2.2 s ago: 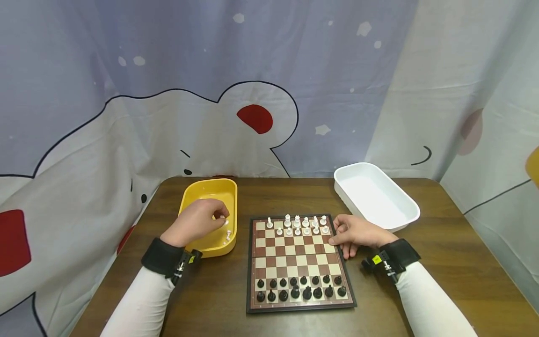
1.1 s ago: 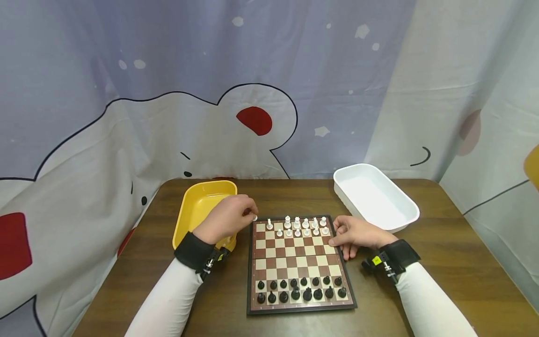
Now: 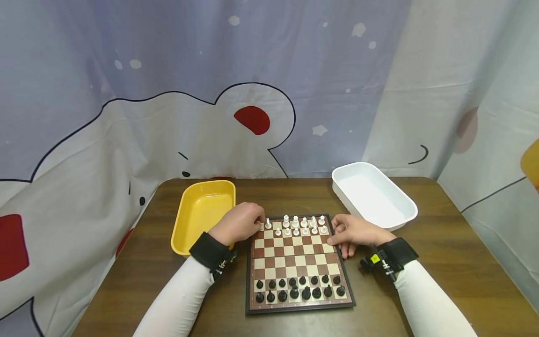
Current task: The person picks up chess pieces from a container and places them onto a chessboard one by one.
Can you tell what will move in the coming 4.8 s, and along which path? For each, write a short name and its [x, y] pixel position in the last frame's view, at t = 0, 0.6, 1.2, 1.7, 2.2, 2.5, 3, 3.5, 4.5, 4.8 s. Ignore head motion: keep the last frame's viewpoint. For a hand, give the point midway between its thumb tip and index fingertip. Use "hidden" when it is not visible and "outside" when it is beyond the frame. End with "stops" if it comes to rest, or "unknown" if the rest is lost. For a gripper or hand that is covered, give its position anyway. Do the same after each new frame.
left hand: [259, 221] [259, 221] [247, 210] [230, 210] [219, 225] [219, 228] [217, 236] [215, 241] stops

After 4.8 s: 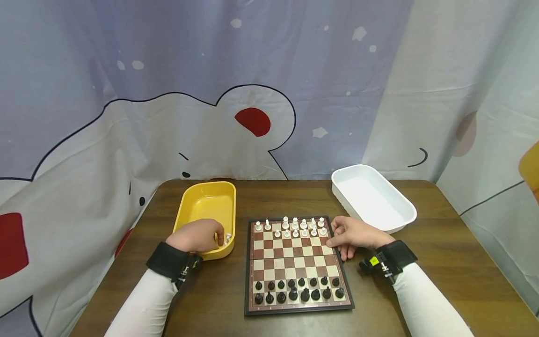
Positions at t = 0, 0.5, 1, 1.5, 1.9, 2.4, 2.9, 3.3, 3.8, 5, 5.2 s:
white chess bishop: hidden hidden hidden [229, 230] [231, 224] [238, 217] [260, 213] [271, 217] [278, 224] stops
left hand: [217, 244] [219, 243] [223, 238] [227, 231] [228, 222] [236, 215] [256, 211] [268, 214] [274, 219] [270, 217] [263, 212]

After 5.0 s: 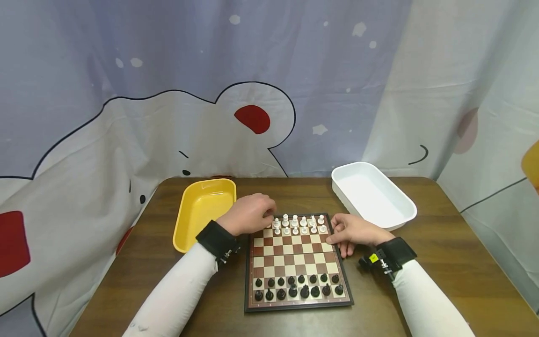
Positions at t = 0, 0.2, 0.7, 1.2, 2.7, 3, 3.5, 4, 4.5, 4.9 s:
white chess pawn: [230, 232] [230, 232] [230, 232] [230, 232] [231, 230] [231, 230] [230, 226] [230, 222] [229, 218] [231, 215]
left hand: [270, 215] [263, 209] [234, 209] [223, 220] [229, 229] [229, 229] [228, 228] [225, 226] [228, 218] [229, 214]

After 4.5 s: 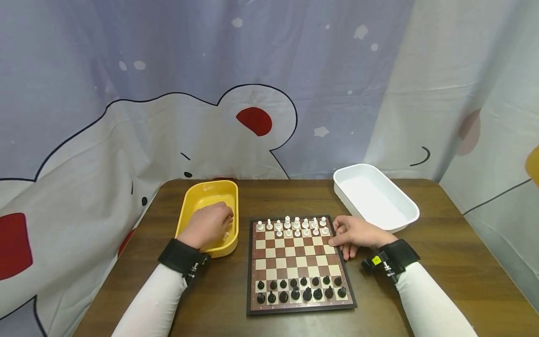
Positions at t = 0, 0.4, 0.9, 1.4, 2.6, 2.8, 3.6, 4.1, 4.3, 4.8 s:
white chess pawn: [231, 220] [233, 217] [236, 212] [254, 215] [272, 233] stops
left hand: [229, 219] [231, 216] [236, 211] [253, 215] [269, 230] [269, 231] [269, 226] [252, 214] [245, 212] [227, 217]

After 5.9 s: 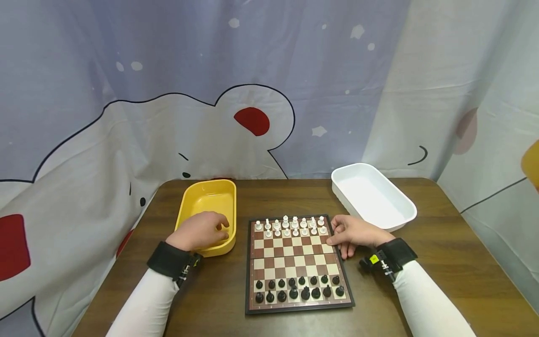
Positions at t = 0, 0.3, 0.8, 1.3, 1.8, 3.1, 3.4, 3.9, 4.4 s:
white chess pawn: hidden hidden hidden hidden hidden [229, 220] [228, 213] [234, 214] [249, 220]
left hand: [227, 230] [227, 231] [228, 232] [228, 235] [228, 236] [228, 219] [228, 213] [235, 213] [249, 220]

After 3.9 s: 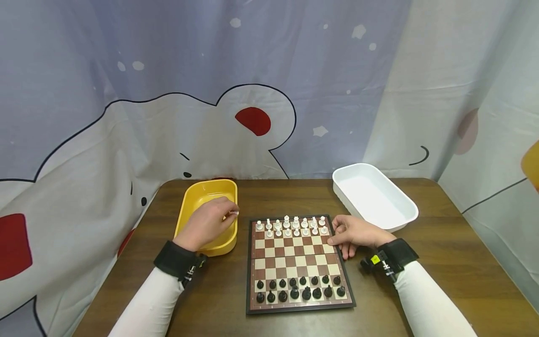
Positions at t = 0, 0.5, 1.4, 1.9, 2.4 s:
white chess pawn: [235, 213] [250, 220] [261, 234] stops
left hand: [236, 213] [251, 220] [261, 233] stops

